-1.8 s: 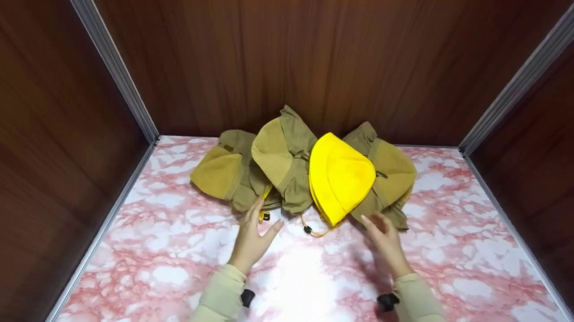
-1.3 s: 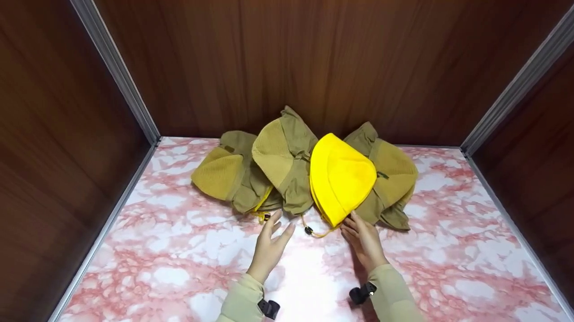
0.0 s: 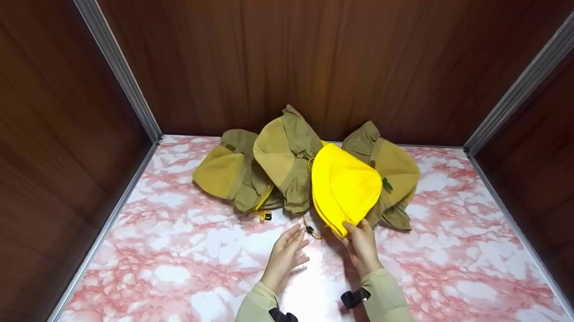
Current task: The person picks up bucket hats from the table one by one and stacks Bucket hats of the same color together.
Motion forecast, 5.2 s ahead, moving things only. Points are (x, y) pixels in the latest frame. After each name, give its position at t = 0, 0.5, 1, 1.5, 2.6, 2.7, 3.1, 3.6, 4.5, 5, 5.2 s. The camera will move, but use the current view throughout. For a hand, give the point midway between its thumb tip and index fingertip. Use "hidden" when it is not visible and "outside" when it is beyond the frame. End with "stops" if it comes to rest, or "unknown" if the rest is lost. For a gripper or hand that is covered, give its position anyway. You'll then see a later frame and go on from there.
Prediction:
yellow bucket hat: (343, 187) (342, 194) (338, 202) (332, 214) (315, 223) (313, 225) (305, 232) (284, 238) (253, 248) (246, 254) (244, 256)
left hand: (305, 226) (319, 227) (313, 203) (306, 201) (278, 209) (272, 206) (257, 207) (239, 216) (200, 235) (191, 242) (189, 242)
right hand: (350, 213) (351, 218) (353, 224) (356, 232) (365, 236) (364, 237) (359, 239) (342, 243) (307, 251) (300, 254) (298, 257)

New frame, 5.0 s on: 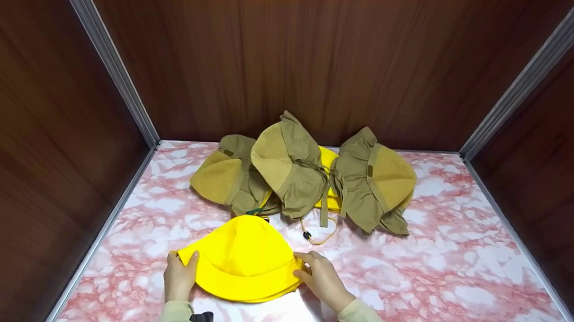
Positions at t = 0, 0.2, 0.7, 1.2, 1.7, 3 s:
left hand: (188, 248) (186, 248) (187, 249) (188, 250) (187, 251) (293, 241)
right hand: (298, 260) (295, 262) (297, 263) (341, 236) (380, 220) (377, 207)

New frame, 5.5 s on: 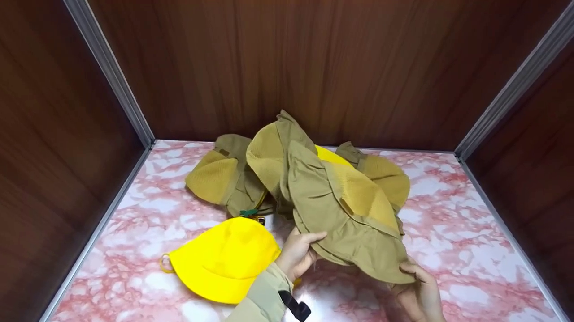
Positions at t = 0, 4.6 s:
khaki bucket hat with leather tag: (348, 217) (375, 267)
left hand: (329, 223) (314, 243)
right hand: (401, 256) (446, 271)

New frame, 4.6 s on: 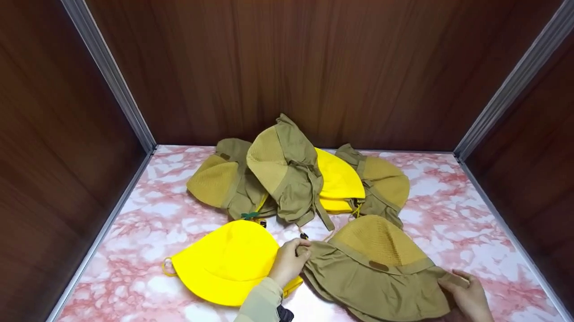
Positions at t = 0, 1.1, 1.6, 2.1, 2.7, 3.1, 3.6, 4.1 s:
left hand: (315, 244) (352, 261) (352, 262) unknown
right hand: (447, 270) (382, 257) (382, 260) stops

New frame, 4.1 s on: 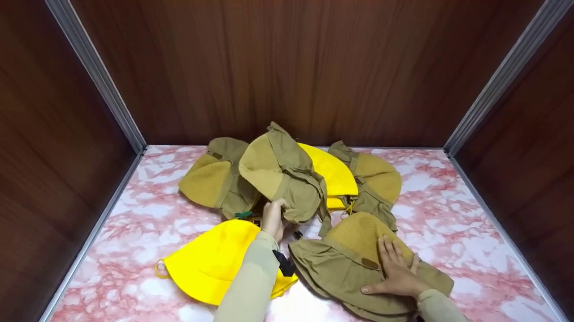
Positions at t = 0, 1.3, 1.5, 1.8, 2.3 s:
khaki bucket hat with bow: (283, 173) (284, 177) (291, 173) (310, 175) (341, 198)
left hand: (292, 200) (279, 181) (284, 181) (299, 187) (317, 206)

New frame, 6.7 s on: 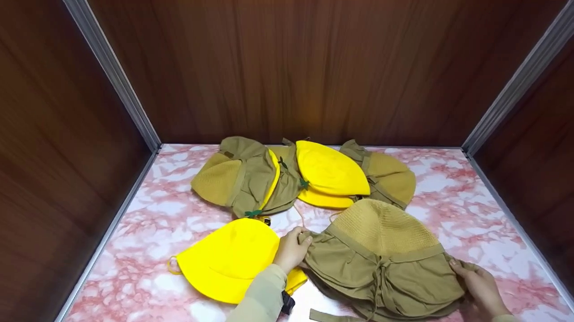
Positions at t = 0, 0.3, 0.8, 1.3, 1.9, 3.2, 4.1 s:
left hand: (316, 231) (315, 223) (351, 223) unknown
right hand: (452, 258) (458, 256) (401, 229) (380, 230) (375, 231) stops

